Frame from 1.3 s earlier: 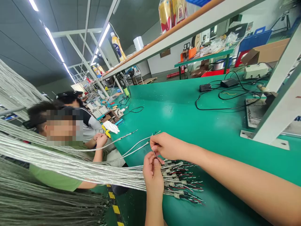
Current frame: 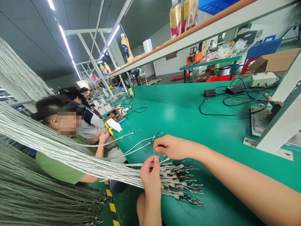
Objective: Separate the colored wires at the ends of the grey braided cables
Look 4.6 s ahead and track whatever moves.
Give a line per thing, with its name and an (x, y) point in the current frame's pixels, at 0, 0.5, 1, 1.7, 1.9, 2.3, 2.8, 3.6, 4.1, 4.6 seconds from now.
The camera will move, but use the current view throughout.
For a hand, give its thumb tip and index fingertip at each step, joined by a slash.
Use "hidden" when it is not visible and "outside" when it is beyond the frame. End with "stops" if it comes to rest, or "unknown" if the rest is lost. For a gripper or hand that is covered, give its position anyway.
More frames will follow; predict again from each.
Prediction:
grey braided cable with colored wire ends: (156, 159) (151, 165) (149, 161) (151, 158) (152, 162) (152, 163) (151, 157) (151, 156) (152, 156) (150, 158)
left hand: (156, 157)/(157, 157) (145, 159)/(152, 156) (148, 159)/(149, 161) (153, 157)/(153, 160) (158, 156)/(154, 155) (160, 156)/(155, 156) (146, 150)/(146, 147) (150, 157)/(151, 158) (150, 156)/(152, 156) (147, 159)/(151, 159)
right hand: (158, 149)/(159, 154) (152, 142)/(155, 149) (152, 145)/(156, 152) (150, 148)/(151, 152) (149, 157)/(147, 154) (154, 160)/(155, 164) (159, 152)/(154, 156) (158, 151)/(155, 155) (159, 153)/(154, 154) (158, 155)/(153, 156)

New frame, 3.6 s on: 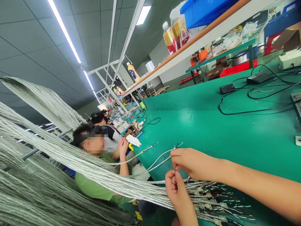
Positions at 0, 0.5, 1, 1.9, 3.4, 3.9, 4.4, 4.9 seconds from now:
grey braided cable with colored wire ends: (176, 172) (177, 172) (176, 173) (172, 176) (174, 172) (176, 149) (172, 153) (172, 153)
left hand: (176, 173)/(177, 173) (175, 172)/(178, 172) (173, 175)/(177, 175) (172, 177)/(175, 178) (162, 178)/(158, 167) (169, 174)/(162, 168) unknown
right hand: (183, 166)/(180, 171) (184, 167)/(179, 169) (184, 170)/(178, 172) (177, 162)/(176, 165) (176, 178)/(175, 174) (180, 144)/(183, 145) (181, 176)/(183, 179) (187, 172)/(184, 171)

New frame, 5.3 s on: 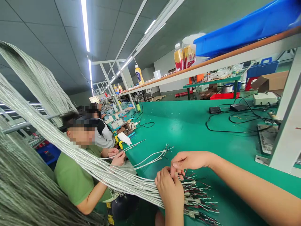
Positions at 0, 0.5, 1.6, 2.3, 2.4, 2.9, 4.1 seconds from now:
grey braided cable with colored wire ends: (175, 174) (169, 174) (163, 172) (162, 171) (162, 173) (164, 172) (165, 173)
left hand: (171, 175)/(172, 169) (170, 183)/(164, 164) (162, 170)/(164, 170) (164, 173)/(165, 172) (163, 173)/(165, 172) (166, 174)/(168, 173) (165, 173)/(168, 174)
right hand: (173, 167)/(173, 177) (167, 171)/(171, 178) (164, 159)/(163, 154) (162, 170)/(163, 169) (162, 170)/(163, 168) (168, 172)/(163, 170) (163, 171)/(163, 163)

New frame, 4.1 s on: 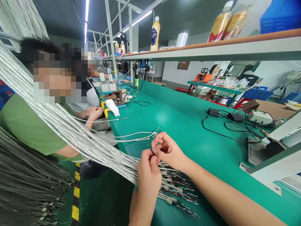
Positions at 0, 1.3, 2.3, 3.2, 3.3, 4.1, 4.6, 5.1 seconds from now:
grey braided cable with colored wire ends: (154, 155) (153, 152) (154, 148) (158, 149) (159, 154) (156, 152) stops
right hand: (153, 152)/(156, 144) (159, 155)/(156, 150) (155, 150)/(159, 135) (161, 144)/(165, 136) (165, 138)/(171, 131) (163, 150)/(158, 141) (161, 153)/(157, 144) (160, 153)/(158, 142)

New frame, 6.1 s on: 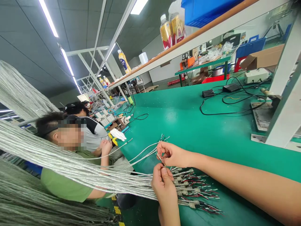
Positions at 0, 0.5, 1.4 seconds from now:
right hand: (167, 164)/(162, 155) (163, 155)/(161, 147) (166, 140)/(166, 137)

